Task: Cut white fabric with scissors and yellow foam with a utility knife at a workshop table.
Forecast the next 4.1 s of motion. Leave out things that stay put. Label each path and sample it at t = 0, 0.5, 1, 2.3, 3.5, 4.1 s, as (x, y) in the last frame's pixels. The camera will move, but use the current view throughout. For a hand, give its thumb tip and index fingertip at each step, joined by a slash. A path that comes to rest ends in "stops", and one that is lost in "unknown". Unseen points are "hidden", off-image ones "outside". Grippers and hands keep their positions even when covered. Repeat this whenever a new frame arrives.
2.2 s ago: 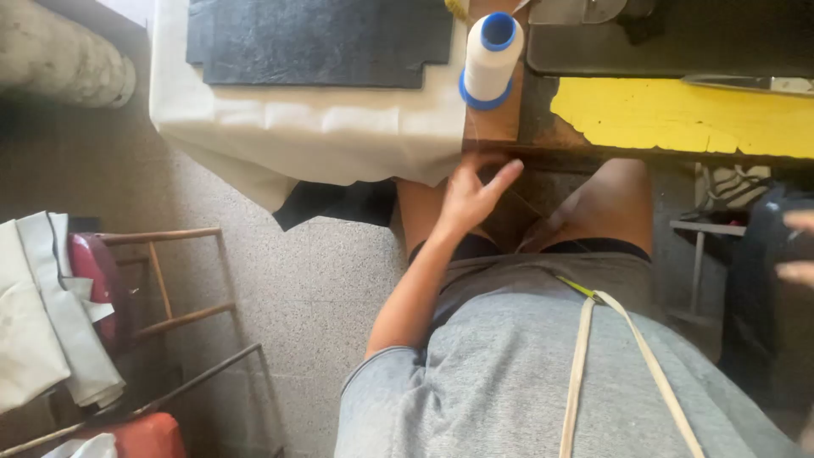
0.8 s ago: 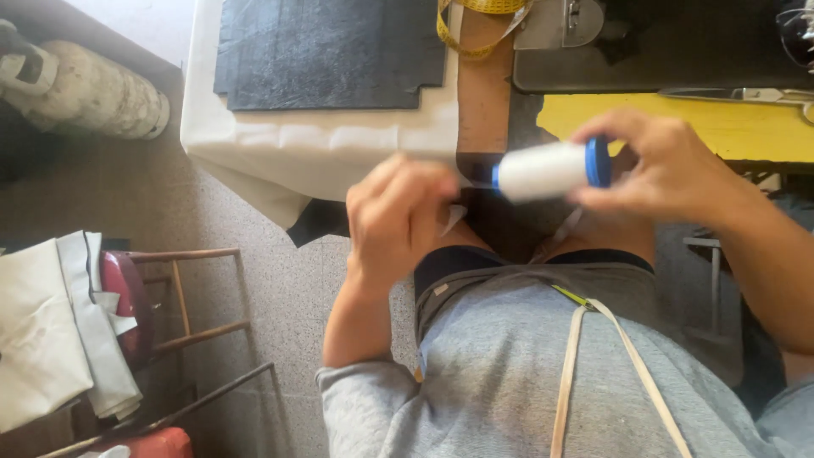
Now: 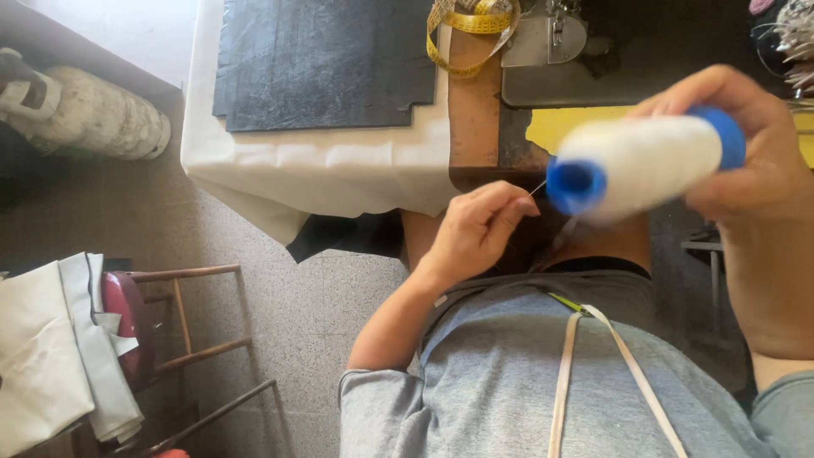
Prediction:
white thread spool with blue ends: (642, 163) (758, 64) hidden (664, 58) (626, 205) (645, 245)
left hand: (524, 203)/(530, 215) (505, 213)/(520, 214) (402, 193)/(405, 207) (572, 163)/(576, 168) (638, 171)/(641, 176) (670, 184)/(670, 199)
right hand: (683, 197)/(662, 121) (784, 100)/(736, 16) unknown

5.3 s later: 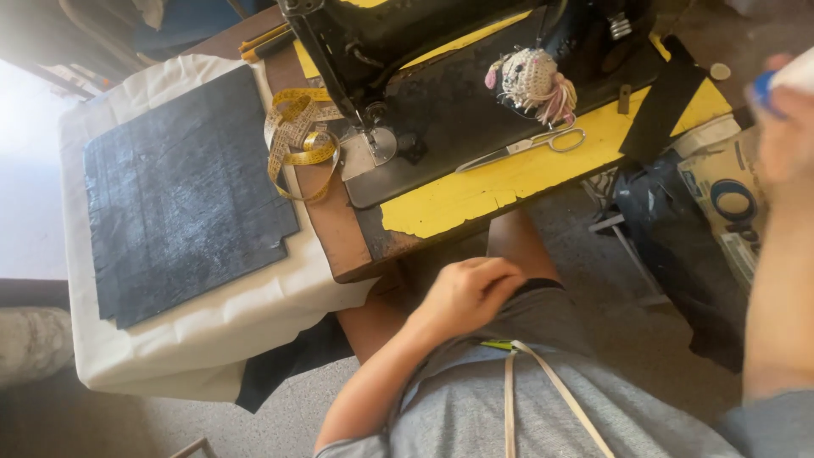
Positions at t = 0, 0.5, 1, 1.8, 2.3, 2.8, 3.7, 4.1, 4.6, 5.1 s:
yellow measuring tape: (303, 137) (303, 137) (303, 137) (315, 171) (394, 145) (463, 123) (458, 119) stops
black notched template sheet: (188, 193) (188, 193) (188, 193) (188, 193) (188, 193) (188, 193) (188, 193) (191, 192) (165, 183) (160, 199)
left hand: (519, 278)/(519, 279) (396, 299)/(397, 297) (331, 264)/(289, 241) (315, 279)/(279, 260) (313, 280)/(273, 261) (309, 285)/(261, 269) (131, 292)/(124, 311) (113, 285)/(123, 318) (137, 280)/(91, 291) (52, 307)/(82, 317)

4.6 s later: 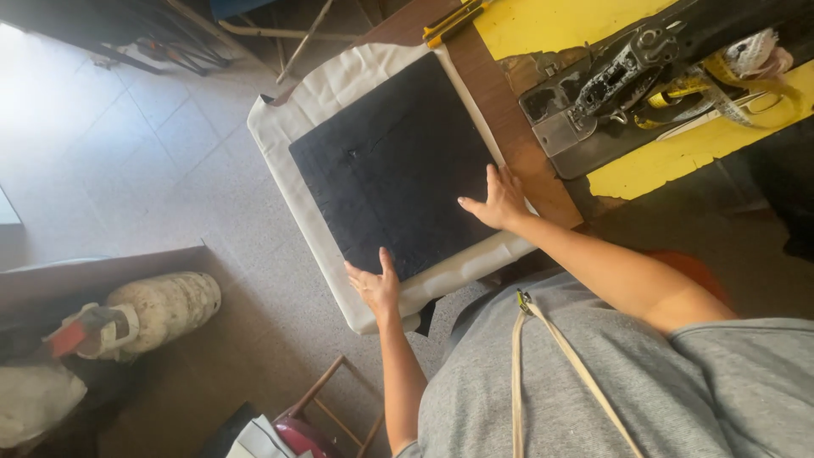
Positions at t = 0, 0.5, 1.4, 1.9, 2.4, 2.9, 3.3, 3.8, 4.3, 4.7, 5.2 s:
black notched template sheet: (397, 172) (391, 185) outside (743, 381) hidden hidden hidden hidden hidden hidden hidden
silver metal scissors: (697, 121) (697, 121) (697, 121) (697, 121) (697, 121) (697, 121) (697, 121) (697, 121) (697, 121) (660, 97) (609, 144)
left hand: (386, 251)/(345, 262) (316, 278)/(330, 282) (415, 248)/(385, 210) (411, 245)/(375, 215) (420, 245)/(392, 220) (425, 259)/(393, 256) (382, 280)/(334, 288) (382, 279)/(330, 283) (377, 277)/(334, 282) (415, 254)/(394, 253) (536, 221)/(490, 215)
right hand: (458, 203)/(489, 167) (466, 196)/(476, 172) (423, 269)/(394, 231) (715, 419)/(752, 451) unknown

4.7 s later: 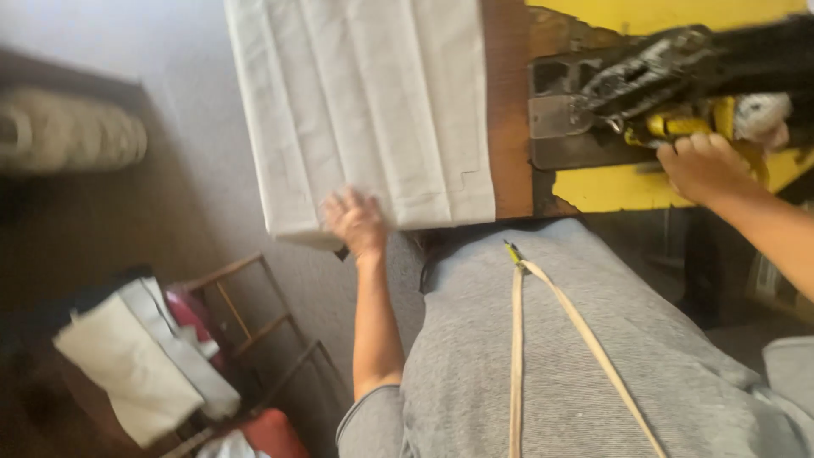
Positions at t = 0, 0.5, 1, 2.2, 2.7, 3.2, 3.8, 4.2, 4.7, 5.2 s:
silver metal scissors: (661, 145) (599, 173) (575, 190) (549, 196) (513, 184) (505, 181) (509, 180) (508, 181) (505, 189) (483, 197)
white fabric with traced outline: (366, 108) (366, 108) (366, 108) (366, 108) (366, 108) (366, 108) (366, 108) (366, 108) (415, 190) (366, 164)
left hand: (370, 196)/(349, 186) (498, 213)/(459, 190) (471, 215)/(467, 201) (466, 221)/(474, 198) (468, 221)/(475, 199) (468, 222)/(475, 199) (467, 221)/(474, 198) (467, 220)/(474, 199) (476, 213)/(477, 199) (466, 217)/(472, 208)
right hand: (675, 174)/(673, 160) (585, 164)/(580, 175) (548, 191)/(557, 193) (576, 205)/(558, 206) (529, 197)/(524, 194) (517, 190)/(518, 188) (520, 193)/(527, 185) (519, 195)/(531, 189) (509, 194)/(510, 212) (472, 208)/(462, 215)

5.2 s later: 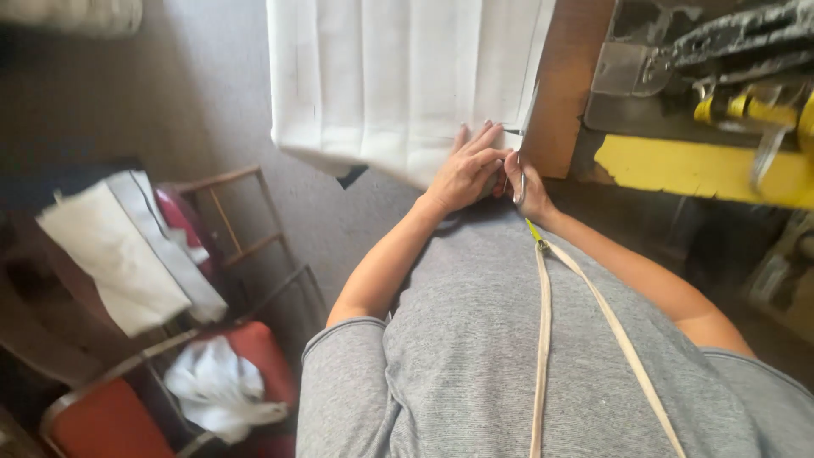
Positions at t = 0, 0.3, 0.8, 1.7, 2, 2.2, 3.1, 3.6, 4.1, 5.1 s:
silver metal scissors: (525, 142) (517, 145) (520, 146) (520, 161) (521, 159) (526, 136) (530, 112) (530, 109) (531, 92) (540, 45)
white fabric with traced outline: (404, 76) (394, 70) (390, 66) (392, 75) (393, 74) (392, 70) (393, 55) (393, 48) (395, 6) outside
left hand: (502, 161)/(511, 153) (494, 165)/(506, 156) (497, 169)/(507, 159) (499, 172)/(510, 157) (498, 172)/(509, 157) (498, 173)/(508, 159) (493, 174)/(506, 157) (491, 173)/(503, 157) (490, 165)/(500, 152) (484, 76)/outside
right hand: (511, 153)/(494, 160) (504, 150)/(491, 161) (508, 147)/(496, 158) (500, 158)/(503, 178) (500, 161)/(506, 184) (509, 134)/(507, 157) (511, 109)/(515, 132) (509, 106)/(517, 129) (507, 97)/(520, 119) (516, 57)/(528, 77)

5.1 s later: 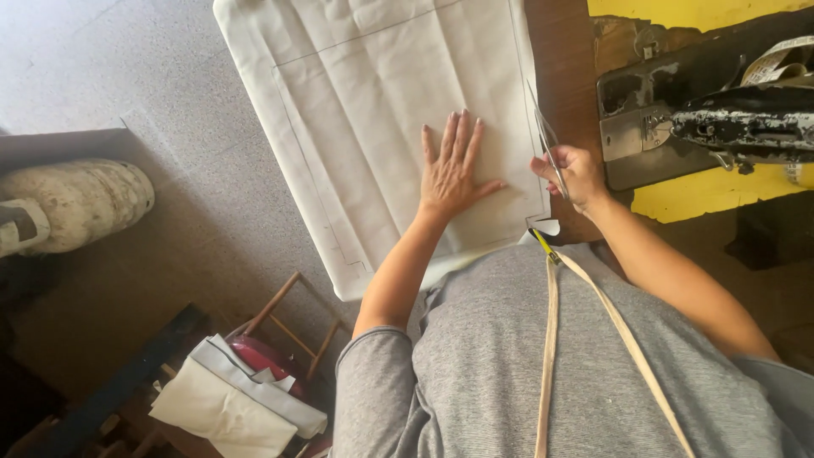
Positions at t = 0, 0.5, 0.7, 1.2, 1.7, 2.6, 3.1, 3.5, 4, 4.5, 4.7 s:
silver metal scissors: (546, 140) (542, 131) (537, 119) (537, 110) (536, 93) (529, 60) (526, 40) (531, 43) (501, 147) (572, 153) (601, 44)
left hand: (507, 185)/(483, 122) (507, 184)/(482, 120) (505, 184)/(481, 120) (505, 185)/(480, 120) (504, 187)/(479, 121) (503, 189)/(478, 123) (503, 189)/(478, 122) (504, 189)/(479, 123) (513, 129)/(522, 126) (537, 132)/(574, 111) (561, 114)/(523, 72)
right hand: (529, 160)/(544, 166) (523, 148)/(539, 156) (518, 132)/(533, 141) (517, 121)/(533, 134) (514, 107)/(530, 120) (505, 74)/(523, 88) (502, 52)/(520, 71) (504, 54)/(522, 68) (523, 182)/(534, 159) (618, 192)/(562, 163) (641, 86)/(636, 80)

